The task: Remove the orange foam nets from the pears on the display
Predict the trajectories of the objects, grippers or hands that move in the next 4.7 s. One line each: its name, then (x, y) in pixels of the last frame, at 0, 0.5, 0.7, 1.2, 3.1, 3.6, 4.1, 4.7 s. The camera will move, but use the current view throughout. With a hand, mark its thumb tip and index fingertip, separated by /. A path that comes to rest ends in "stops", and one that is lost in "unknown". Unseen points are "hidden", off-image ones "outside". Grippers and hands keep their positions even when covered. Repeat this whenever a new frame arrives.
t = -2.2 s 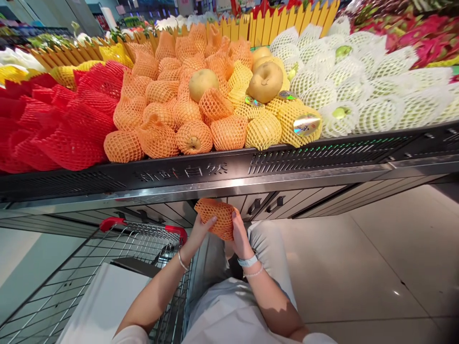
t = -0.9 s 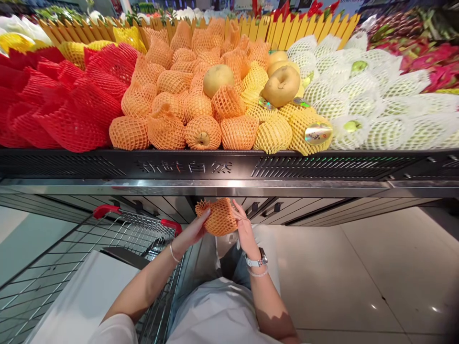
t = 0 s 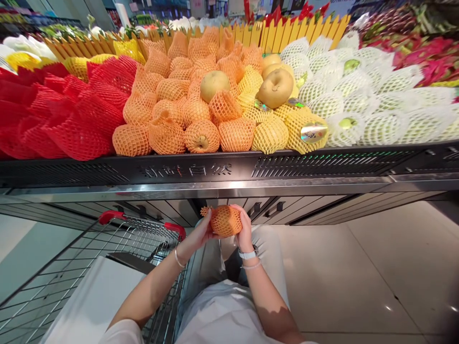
pear in orange foam net: (225, 221) (230, 220) (222, 216) (228, 221) (223, 222) (231, 228) stops
left hand: (213, 209)/(225, 213) (235, 238)/(225, 211) (231, 232)/(226, 217) (232, 243)/(229, 215) (232, 240)/(220, 207) (237, 250)/(225, 210) (237, 247)/(223, 210) (234, 241)/(223, 206)
right hand: (242, 213)/(231, 208) (238, 215)/(222, 213) (239, 218)/(224, 210) unknown

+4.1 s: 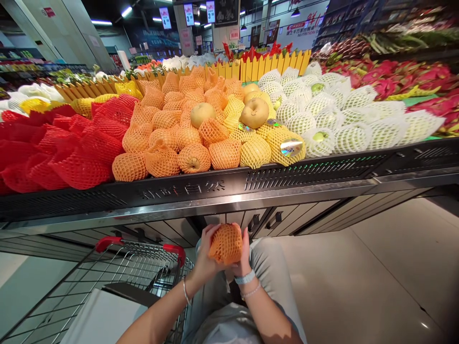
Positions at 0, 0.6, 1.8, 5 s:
pear in orange foam net: (226, 245) (228, 241) (223, 240) (225, 63)
left hand: (236, 264)/(220, 226) (232, 257)/(220, 222) (225, 247)/(218, 223) (234, 50)/(222, 39)
right hand: (244, 227)/(229, 227) (233, 233)/(225, 227) (230, 230)/(222, 226) unknown

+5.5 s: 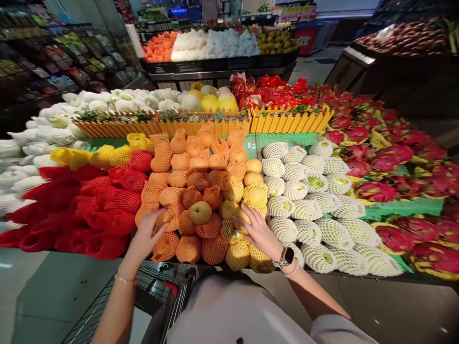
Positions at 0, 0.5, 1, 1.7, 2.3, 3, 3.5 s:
bare golden-brown pear: (242, 221) (259, 157) (251, 149) (251, 153) stops
bare yellow-green pear: (200, 212) (200, 212) (200, 212) (195, 212) (197, 214) (250, 139) (248, 141)
left hand: (169, 224)/(169, 210) (165, 244)/(163, 237) (185, 245)/(183, 235) (186, 236)/(183, 228) (192, 234)/(184, 220) (191, 236)/(186, 222) (189, 237)/(186, 223)
right hand: (245, 232)/(234, 217) (250, 162)/(260, 148) (244, 153)/(251, 144) (191, 233)/(183, 221) (195, 226)/(182, 204) (243, 138)/(249, 130) (243, 132)/(244, 126)

